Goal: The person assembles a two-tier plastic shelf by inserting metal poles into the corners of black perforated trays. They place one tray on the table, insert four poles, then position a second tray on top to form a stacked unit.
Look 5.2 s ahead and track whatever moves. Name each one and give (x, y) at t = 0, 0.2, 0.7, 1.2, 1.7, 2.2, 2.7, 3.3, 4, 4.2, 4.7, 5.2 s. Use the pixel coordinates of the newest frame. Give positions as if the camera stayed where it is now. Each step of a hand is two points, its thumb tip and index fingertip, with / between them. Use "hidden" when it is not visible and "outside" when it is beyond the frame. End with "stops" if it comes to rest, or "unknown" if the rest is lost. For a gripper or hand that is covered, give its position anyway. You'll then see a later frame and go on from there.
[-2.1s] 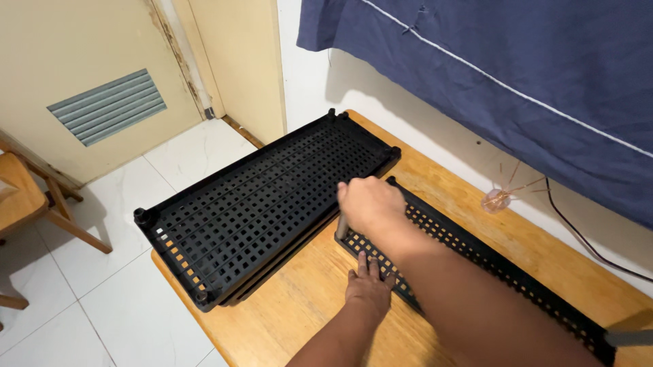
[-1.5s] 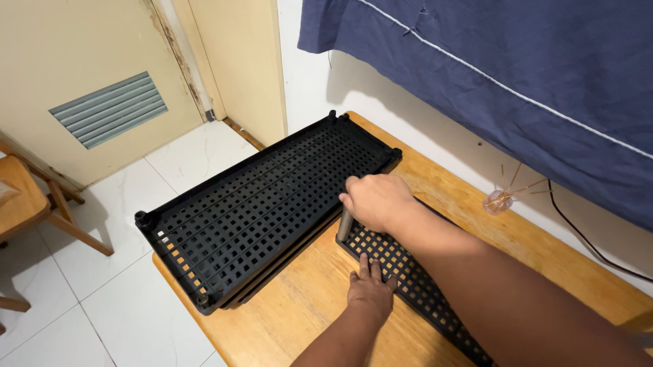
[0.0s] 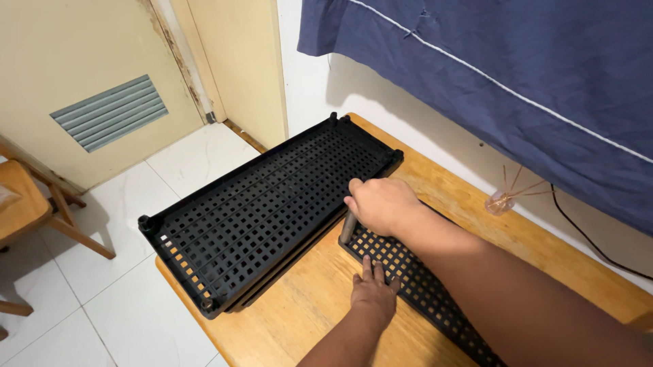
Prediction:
left hand: (390, 296)/(398, 278) (389, 299)/(395, 280) (390, 296)/(397, 278) (391, 318)/(392, 280) (418, 260)/(404, 230) (422, 236)/(416, 209) (514, 284)/(505, 250) outside outside outside outside outside
right hand: (346, 200)/(362, 196) (343, 197)/(365, 202) (344, 195)/(362, 215) (387, 189)/(406, 210) (555, 269)/(528, 258) (635, 318)/(603, 285) outside outside outside outside outside outside

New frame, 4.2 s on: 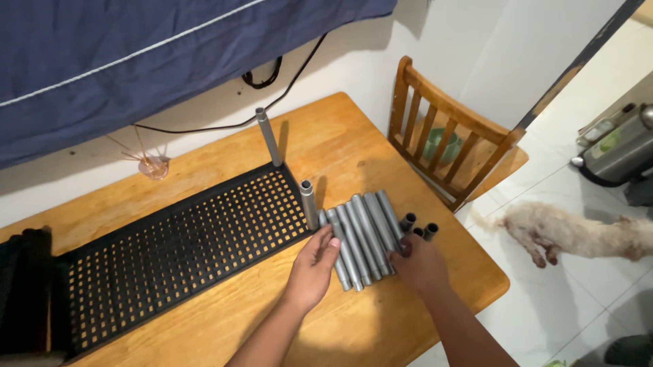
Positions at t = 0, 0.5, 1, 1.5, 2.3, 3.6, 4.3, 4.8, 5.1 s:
gray metal pole: (392, 220) (390, 223) (341, 174) (138, 163) outside (58, 268) (69, 268) (38, 254) (4, 258)
left hand: (335, 242)/(333, 228) (323, 245)/(323, 232) (286, 201)/(281, 182) outside/(22, 189) outside outside outside (115, 318)/(97, 312) (155, 314)/(108, 306)
right hand: (390, 254)/(405, 241) (390, 259)/(400, 248) (368, 216)/(369, 197) (188, 155)/(173, 119) (43, 200)/(22, 166) (141, 237)/(131, 218) (113, 239)/(109, 219) (27, 239)/(16, 221) outside

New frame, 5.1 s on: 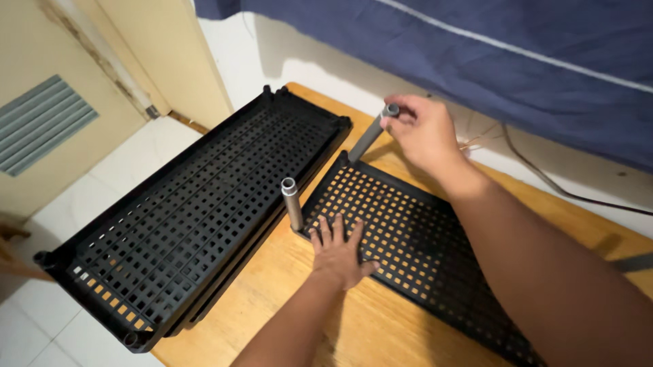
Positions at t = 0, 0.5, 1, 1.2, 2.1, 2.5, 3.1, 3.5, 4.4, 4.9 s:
gray metal pole: (371, 134) (356, 128) stops
right hand: (383, 120)/(386, 102) (366, 114)/(365, 95) (352, 116)/(362, 104) (344, 108)/(363, 103) (350, 114)/(366, 110) (345, 117)/(367, 106) (344, 110)/(368, 112) (356, 110)/(352, 102) (352, 108)/(355, 103) (349, 108)/(366, 109)

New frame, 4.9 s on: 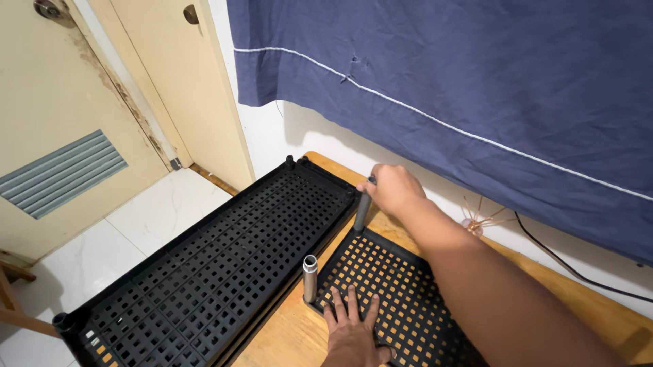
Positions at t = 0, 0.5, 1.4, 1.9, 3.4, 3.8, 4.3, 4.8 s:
left hand: (392, 358)/(374, 294) (392, 356)/(375, 294) (392, 354)/(374, 292) (395, 354)/(373, 293) (395, 354)/(374, 292) (389, 344)/(375, 296) (379, 311)/(362, 262) (379, 310)/(364, 261)
right hand: (361, 187)/(377, 187) (356, 183)/(373, 183) (356, 184)/(375, 183) (361, 187)/(361, 178) (355, 190)/(370, 183) (357, 189)/(373, 189) (360, 190)/(372, 183) (352, 180)/(372, 182)

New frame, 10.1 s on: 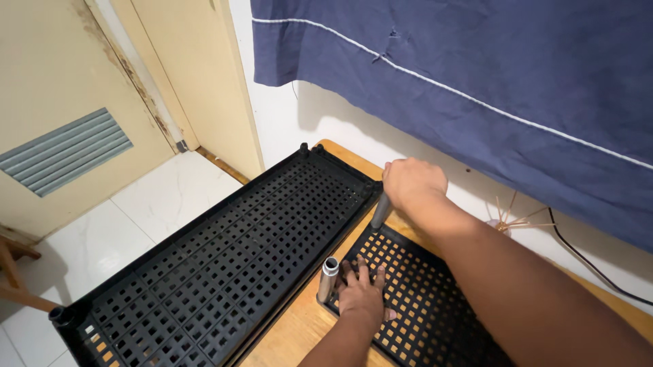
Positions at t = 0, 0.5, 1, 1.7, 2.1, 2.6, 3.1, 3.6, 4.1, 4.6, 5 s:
left hand: (396, 318)/(382, 265) (396, 319)/(382, 265) (396, 318)/(381, 265) (396, 319)/(382, 266) (396, 319)/(383, 266) (396, 318)/(382, 267) (396, 317)/(381, 265) (397, 317)/(380, 265) (426, 304)/(405, 267) (427, 319)/(417, 284) (429, 326)/(418, 288)
right hand: (388, 163)/(398, 180) (383, 174)/(402, 175) (387, 165)/(397, 183) (385, 170)/(402, 183) (380, 174)/(401, 184) (384, 170)/(401, 186) (383, 168)/(397, 184) (401, 193)/(426, 214) (538, 285)/(525, 287) outside outside

